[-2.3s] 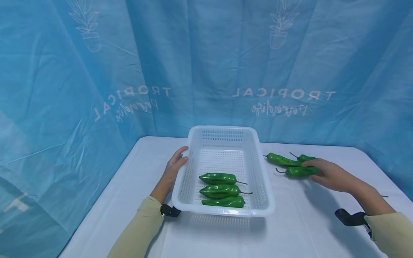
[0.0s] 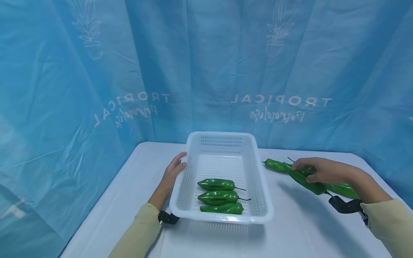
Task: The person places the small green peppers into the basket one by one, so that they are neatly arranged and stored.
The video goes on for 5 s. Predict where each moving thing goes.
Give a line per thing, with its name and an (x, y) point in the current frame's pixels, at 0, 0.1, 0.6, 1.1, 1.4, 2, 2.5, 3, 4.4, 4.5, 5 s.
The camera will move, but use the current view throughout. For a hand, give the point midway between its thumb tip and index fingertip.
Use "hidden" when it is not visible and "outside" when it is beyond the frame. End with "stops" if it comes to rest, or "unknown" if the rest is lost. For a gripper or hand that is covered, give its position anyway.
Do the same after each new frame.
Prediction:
green pepper: (306, 180) (303, 177) (286, 159) (265, 152) (251, 152) (233, 157) (225, 160) (219, 165) (215, 173) stops
right hand: (299, 177) (297, 174) (281, 157) (260, 151) (248, 151) (229, 157) (221, 159) (217, 164) (213, 174) stops

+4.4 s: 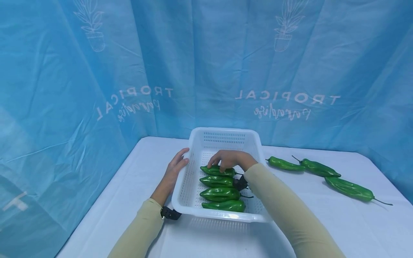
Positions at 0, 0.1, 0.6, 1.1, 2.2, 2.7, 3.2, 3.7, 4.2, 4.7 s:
right hand: (216, 171) (216, 171) (216, 172) (216, 172) (237, 150) (261, 153) (290, 162) (287, 163) (280, 161) (279, 162)

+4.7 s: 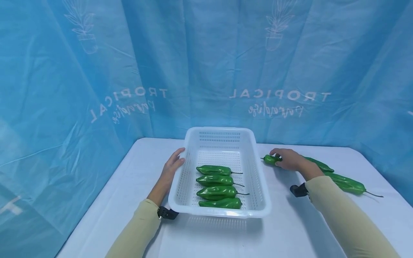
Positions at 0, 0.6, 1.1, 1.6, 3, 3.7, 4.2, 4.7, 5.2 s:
green pepper: (277, 161) (282, 167) (286, 176) (286, 176) (288, 178) (303, 180) (293, 173) (284, 165) (254, 162)
right hand: (273, 160) (279, 168) (284, 172) (285, 173) (286, 177) (302, 182) (293, 177) (284, 170) (257, 166)

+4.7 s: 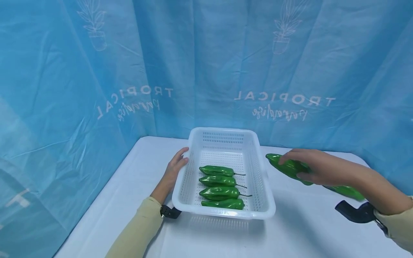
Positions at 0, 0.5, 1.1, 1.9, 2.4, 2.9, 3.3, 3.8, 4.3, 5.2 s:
green pepper: (290, 168) (261, 164) (227, 161) (220, 160) (215, 162) stops
right hand: (288, 173) (261, 168) (227, 163) (220, 158) (215, 161) (214, 164) (215, 164) (215, 164) (215, 154) (265, 164)

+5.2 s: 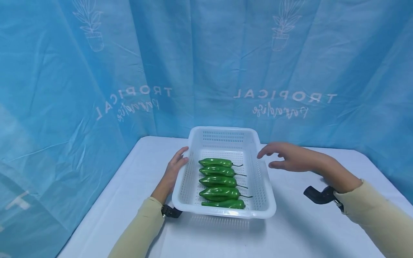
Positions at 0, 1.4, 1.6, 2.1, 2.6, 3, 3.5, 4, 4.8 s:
green pepper: (346, 186) (346, 186) (345, 185) (344, 187) (340, 191) (331, 192) (307, 183) (285, 159) (238, 157)
right hand: (264, 163) (348, 181) (352, 186) (346, 187) (336, 189) (328, 190) (305, 184) (283, 163) (237, 159)

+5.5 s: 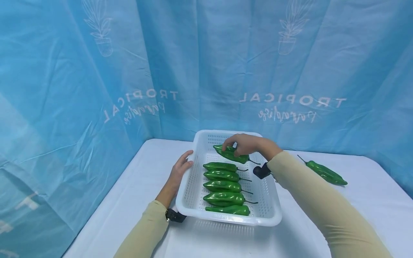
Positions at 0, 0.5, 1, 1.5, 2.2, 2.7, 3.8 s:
green pepper: (232, 154) (230, 157) (224, 158) (219, 160) stops
right hand: (230, 154) (229, 156) (225, 157) (221, 159) (220, 157) (242, 136) (334, 165)

